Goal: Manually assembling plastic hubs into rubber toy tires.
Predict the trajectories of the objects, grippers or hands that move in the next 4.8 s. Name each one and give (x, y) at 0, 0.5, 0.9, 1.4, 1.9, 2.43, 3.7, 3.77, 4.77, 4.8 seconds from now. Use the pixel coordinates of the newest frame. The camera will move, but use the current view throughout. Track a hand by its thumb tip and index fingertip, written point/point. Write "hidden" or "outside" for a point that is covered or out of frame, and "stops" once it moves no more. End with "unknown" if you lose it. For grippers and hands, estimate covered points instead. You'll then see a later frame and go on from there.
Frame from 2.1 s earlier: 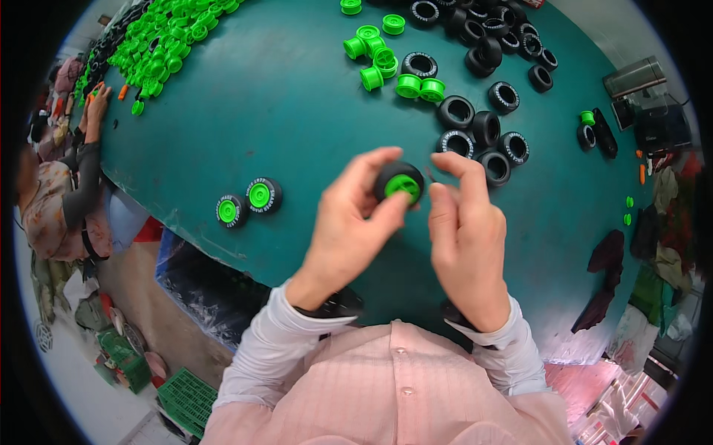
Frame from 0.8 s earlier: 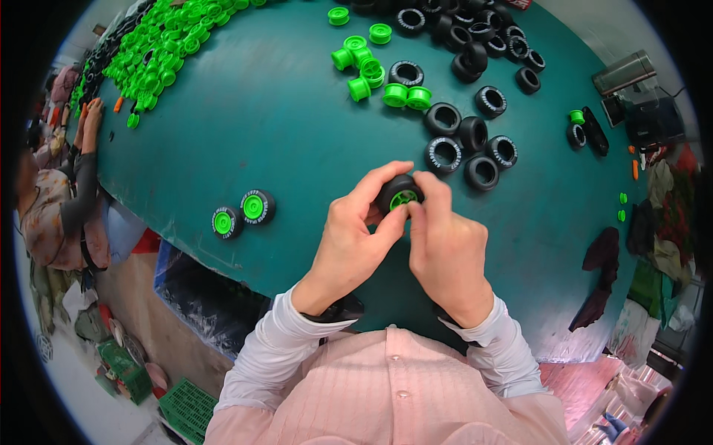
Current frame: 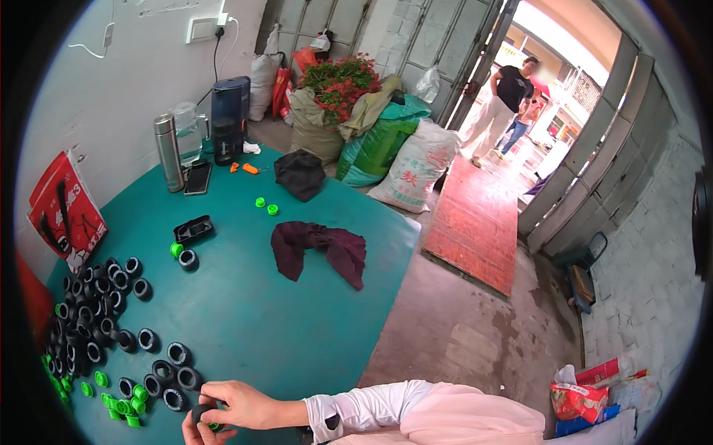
black toy wheel with green hub: (208, 417) (203, 426) (197, 427) (193, 435) (200, 437) stops
small yellow-handled screwdriver: hidden hidden hidden hidden hidden (203, 410) (222, 427) (222, 427) (214, 416) (217, 418)
left hand: (202, 422)/(202, 406) (196, 431)/(194, 416) (195, 435)/(189, 421) outside/(190, 435) (199, 440)/(191, 429) stops
right hand: (207, 414)/(215, 406) (202, 425)/(210, 413) (199, 425)/(204, 412) outside/(193, 432) (196, 432)/(197, 427) (203, 428)/(209, 425) (207, 440)/(198, 427) (207, 439)/(198, 426) stops

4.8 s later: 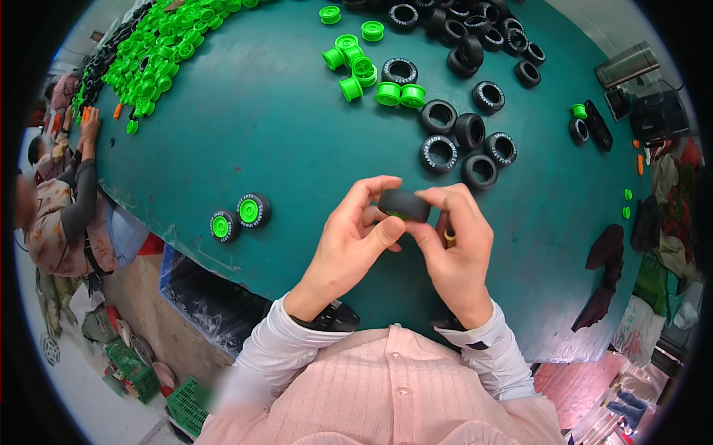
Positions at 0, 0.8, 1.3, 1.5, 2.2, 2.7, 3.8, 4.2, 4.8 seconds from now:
black toy wheel with green hub: (404, 206) (393, 229) (304, 218) (268, 208) hidden hidden hidden hidden hidden
black toy wheel with green hub: (224, 226) (224, 226) (224, 226) (224, 226) (190, 280) hidden hidden hidden hidden
green plastic hub: (350, 89) (350, 89) (350, 89) (350, 89) (350, 89) (350, 89) (479, 209) (452, 217) (431, 219)
black rubber tire with white lettering: (438, 154) (438, 154) (438, 154) (438, 154) (438, 154) (438, 154) (437, 162) (416, 211) (422, 214)
small yellow-handled screwdriver: (449, 233) (442, 243) (459, 222) (462, 216) (457, 259) (458, 225) (507, 229) (488, 238) (480, 235)
left hand: (402, 213)/(399, 186) (385, 233)/(382, 208) (324, 249)/(305, 189) (283, 219)/(264, 191) (194, 261)/(188, 265) (285, 147)/(275, 120) (422, 179)/(445, 142) (403, 200)/(422, 188) (414, 205)/(434, 204)
right hand: (410, 217)/(424, 199) (407, 230)/(412, 222) (431, 210)/(429, 208) (436, 209)/(432, 210) (434, 204)/(427, 206) (430, 216)/(431, 217) (473, 217)/(483, 200) (440, 229)/(463, 200) (424, 229)/(427, 201)

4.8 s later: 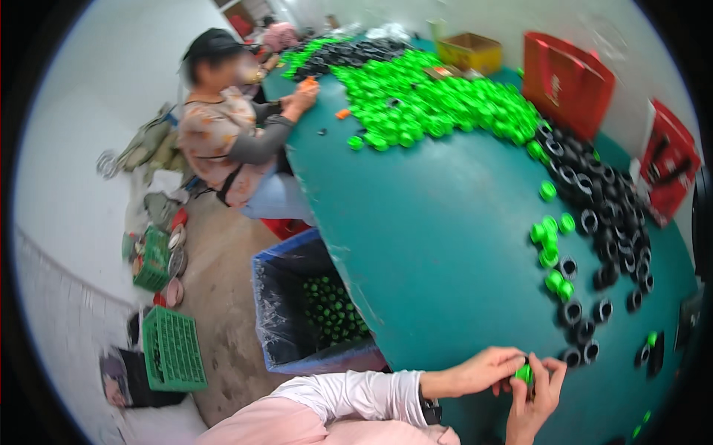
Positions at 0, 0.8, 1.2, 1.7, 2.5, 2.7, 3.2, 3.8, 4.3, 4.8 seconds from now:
green plastic hub: (524, 374) (529, 370) (523, 378) (528, 371) (523, 355) (499, 353) (499, 362) stops
black rubber tire with white lettering: (524, 367) (523, 366) (516, 374) (520, 367) (524, 349) (505, 349) (509, 359) stops
small yellow-handled screwdriver: (548, 396) (543, 391) (538, 396) (536, 390) (532, 380) stops
left hand: (523, 359)/(530, 365) (530, 376)/(534, 373) (520, 385)/(526, 382) (525, 374)/(536, 366) (518, 354)/(529, 331) (507, 357)/(516, 337) (506, 368)/(510, 358) (510, 365)/(513, 358) stops
right hand: (520, 377)/(534, 361) (523, 379)/(534, 361) (519, 384)/(531, 369) (517, 380)/(534, 359) (531, 369)/(546, 347) (513, 364)/(520, 350) (514, 359)/(521, 359) (516, 363)/(520, 363) (514, 364)/(514, 368) (518, 359)/(521, 364)

